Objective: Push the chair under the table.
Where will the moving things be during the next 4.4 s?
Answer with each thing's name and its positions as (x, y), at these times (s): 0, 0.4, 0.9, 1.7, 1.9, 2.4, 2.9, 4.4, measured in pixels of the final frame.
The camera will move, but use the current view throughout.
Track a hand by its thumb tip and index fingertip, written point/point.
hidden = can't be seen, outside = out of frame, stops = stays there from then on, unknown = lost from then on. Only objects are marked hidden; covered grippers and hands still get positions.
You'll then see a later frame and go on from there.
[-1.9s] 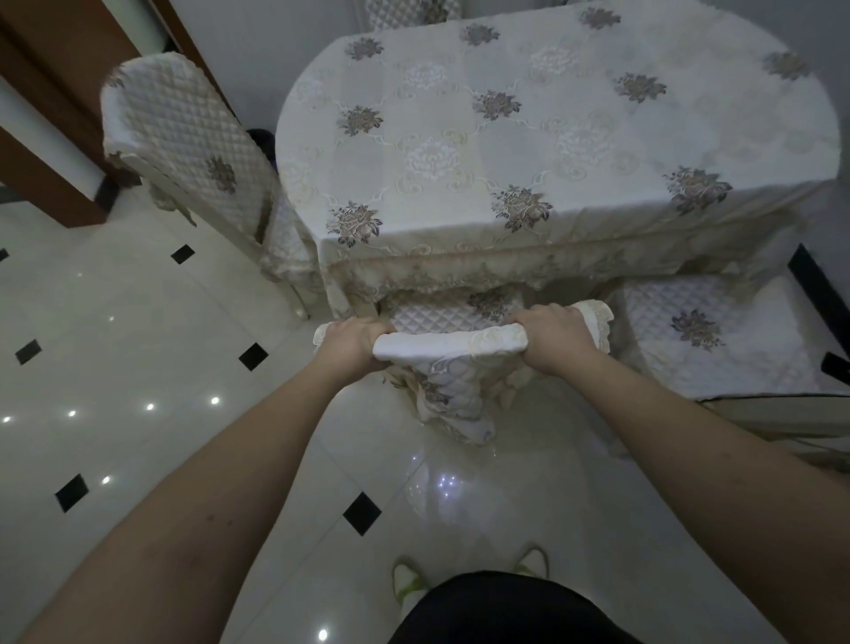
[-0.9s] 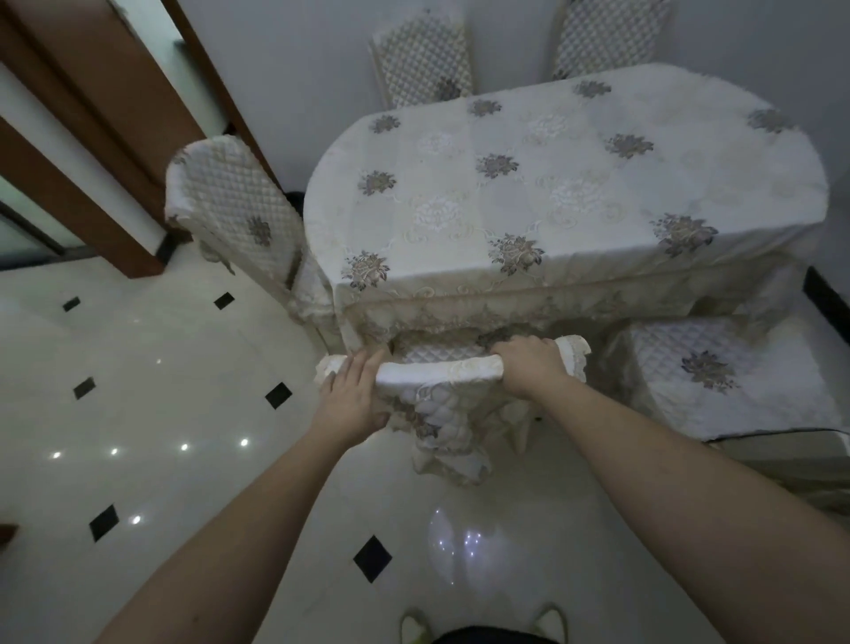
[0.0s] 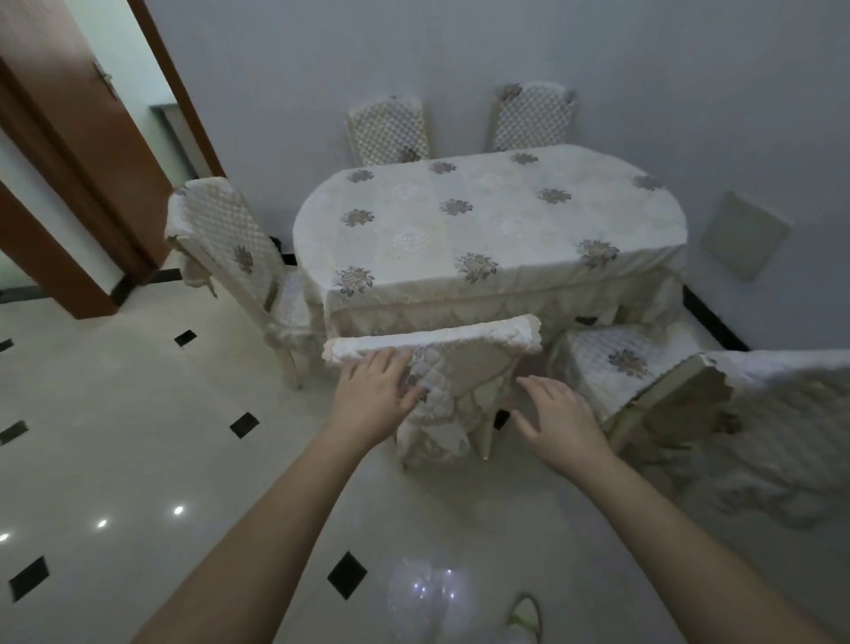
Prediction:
dining chair with quilted cream cover: (711, 412) (711, 412) (711, 412) (711, 412) (711, 412) (704, 421) (708, 420) (624, 402)
left hand: (423, 381)/(408, 348) (562, 434)/(553, 384) outside (844, 381)/(836, 338) (824, 385)/(816, 340) (779, 377)/(773, 363) (775, 373)/(768, 365) (646, 368)/(646, 363)
right hand: (512, 408)/(519, 374) (667, 454)/(677, 414) outside outside outside outside outside (761, 354)/(750, 352)

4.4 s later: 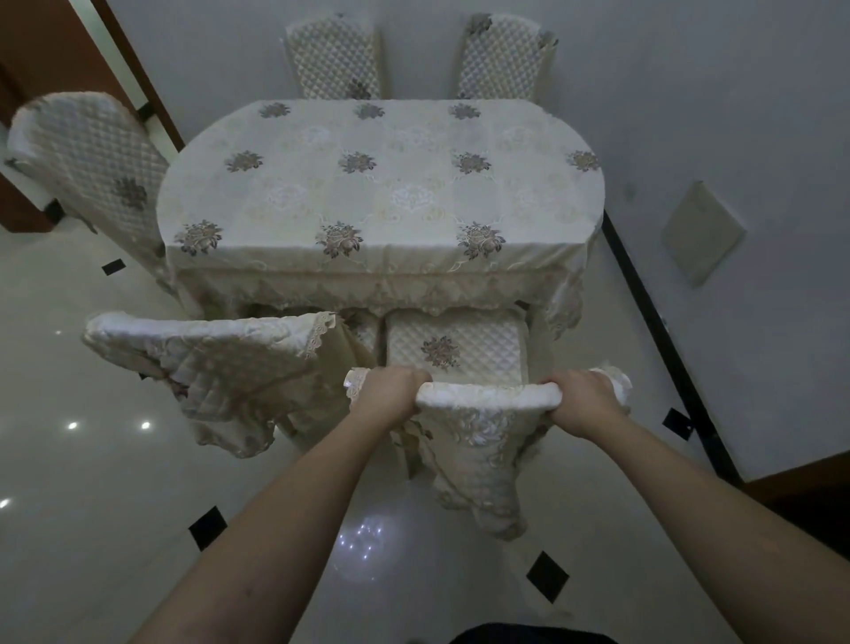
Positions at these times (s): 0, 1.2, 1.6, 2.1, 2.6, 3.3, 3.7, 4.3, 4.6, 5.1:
dining chair with quilted cream cover: (475, 412) (478, 352) (479, 352) (478, 350) (473, 353) (469, 354) (471, 358) (475, 354) (476, 355) (482, 356)
left hand: (417, 398)/(424, 392) (435, 321)/(437, 312) (433, 323)/(433, 313) (427, 328)/(424, 311) (426, 323)/(421, 314) (417, 324)/(414, 313) (418, 331)/(413, 321) (416, 330)/(416, 321) (415, 330)/(414, 322) (452, 355)/(444, 305)
right hand: (548, 403)/(540, 397) (539, 322)/(525, 309) (537, 324)/(526, 310) (537, 323)/(524, 308) (536, 323)/(531, 312) (531, 327)/(525, 313) (533, 333)/(523, 318) (533, 328)/(524, 314) (535, 328)/(521, 312) (531, 330)/(527, 316)

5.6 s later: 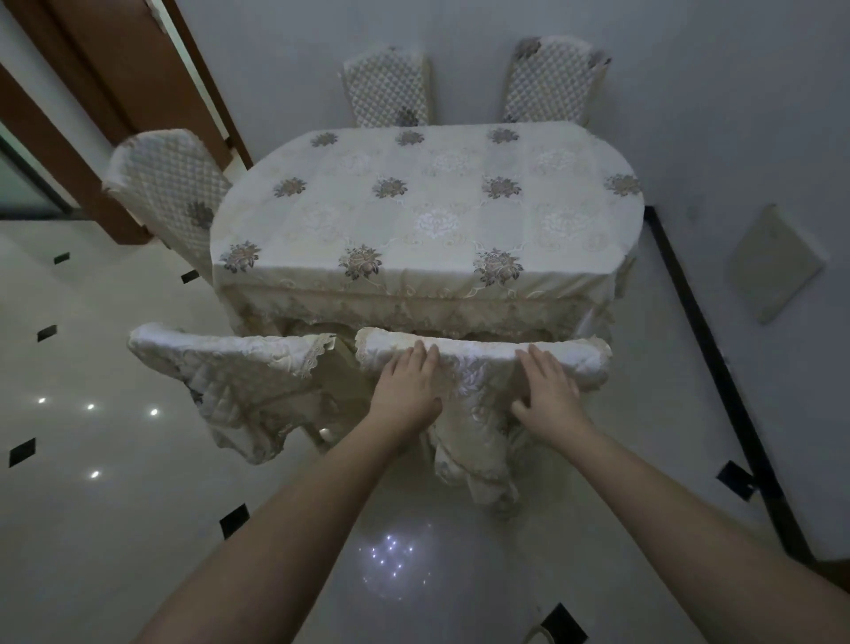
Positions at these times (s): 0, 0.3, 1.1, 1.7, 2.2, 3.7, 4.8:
left hand: (434, 393)/(431, 342) (412, 423)/(412, 375) (665, 525)/(655, 460) outside (833, 349)/(811, 321) (821, 17)/(780, 24) (738, 30)/(718, 25)
right hand: (514, 400)/(520, 348) (513, 431)/(526, 391) outside/(848, 588) outside outside (833, 56)/(829, 57) (753, 32)/(747, 34)

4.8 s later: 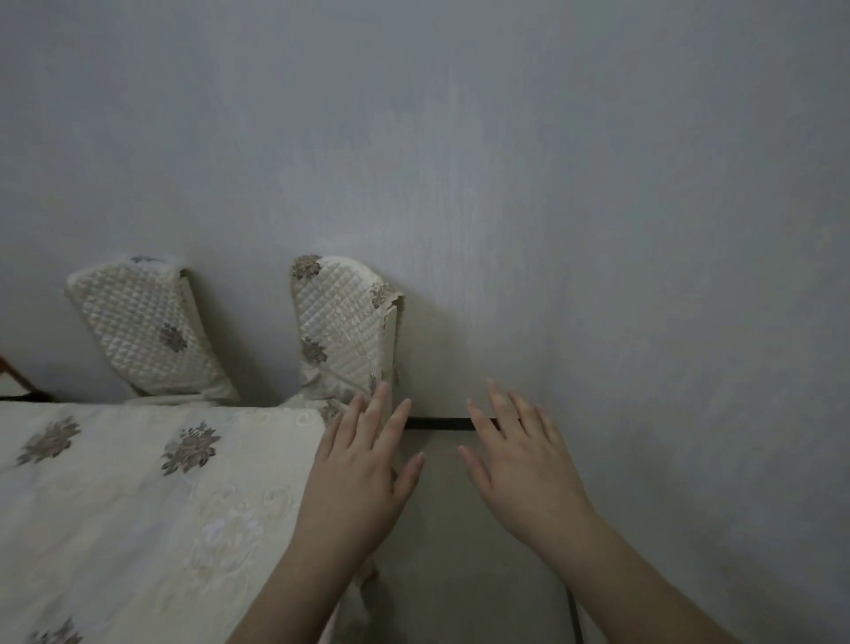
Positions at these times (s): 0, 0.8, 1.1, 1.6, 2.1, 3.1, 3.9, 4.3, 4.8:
quilted chair with floral corners: (343, 339) (343, 339) (343, 339) (343, 339) (343, 339) (332, 327) (273, 349) (255, 357) (261, 343)
left hand: (419, 454)/(404, 410) (386, 321)/(375, 301) (383, 297)/(372, 280) (354, 288)/(344, 276) (343, 276)/(334, 260) (335, 269)/(322, 263) (262, 290)/(239, 286) (241, 298)/(218, 293) (249, 298)/(227, 290)
right hand: (465, 447)/(477, 416) (417, 315)/(422, 301) (423, 280)/(422, 272) (381, 274)/(378, 256) (367, 295)/(370, 270) (359, 296)/(358, 261) (303, 309)/(288, 276) (285, 314)/(266, 281) (278, 301)/(266, 283)

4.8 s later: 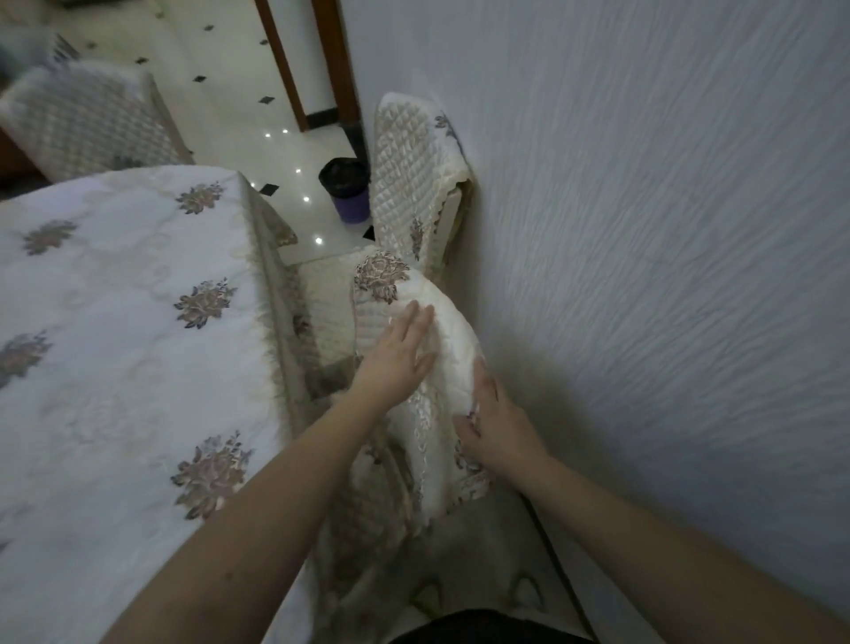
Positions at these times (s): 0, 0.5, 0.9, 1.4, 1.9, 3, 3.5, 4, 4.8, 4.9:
quilted chair with floral corners: (414, 398) (405, 395) (410, 390) (416, 397) (428, 392) (427, 399) (434, 395) (440, 400) (426, 439) (425, 447)
left hand: (436, 350)/(426, 306) (501, 447)/(444, 405) (493, 447)/(457, 441) (495, 448)/(467, 447) (508, 441)/(480, 440) (507, 453)/(473, 452) (514, 451)/(475, 446) (469, 457)/(453, 439) (424, 552)/(420, 512) (417, 555)/(414, 515)
right hand: (456, 410)/(479, 353) (442, 377)/(463, 318) (447, 373)/(464, 315) (457, 375)/(473, 320) (470, 369)/(484, 316) (469, 378)/(489, 322) (465, 375)/(488, 316) (471, 403)/(496, 336) (474, 424)/(484, 400) (473, 427)/(485, 405)

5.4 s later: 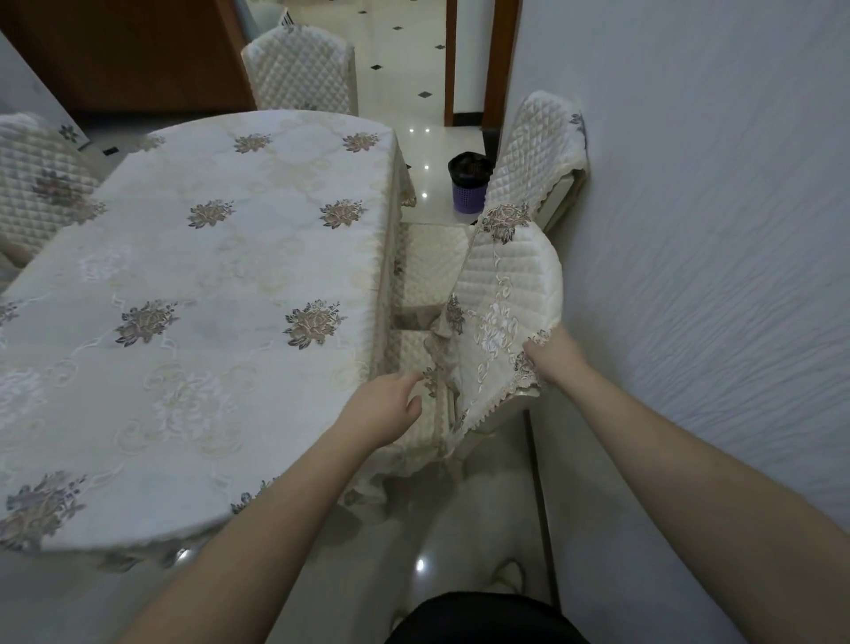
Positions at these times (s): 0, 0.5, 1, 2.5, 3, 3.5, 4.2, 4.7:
left hand: (418, 394)/(419, 371) (420, 388)/(418, 342) (397, 368)/(388, 310) outside outside outside outside outside
right hand: (522, 343)/(539, 328) (515, 389)/(527, 348) (492, 358)/(499, 327) outside outside outside outside outside

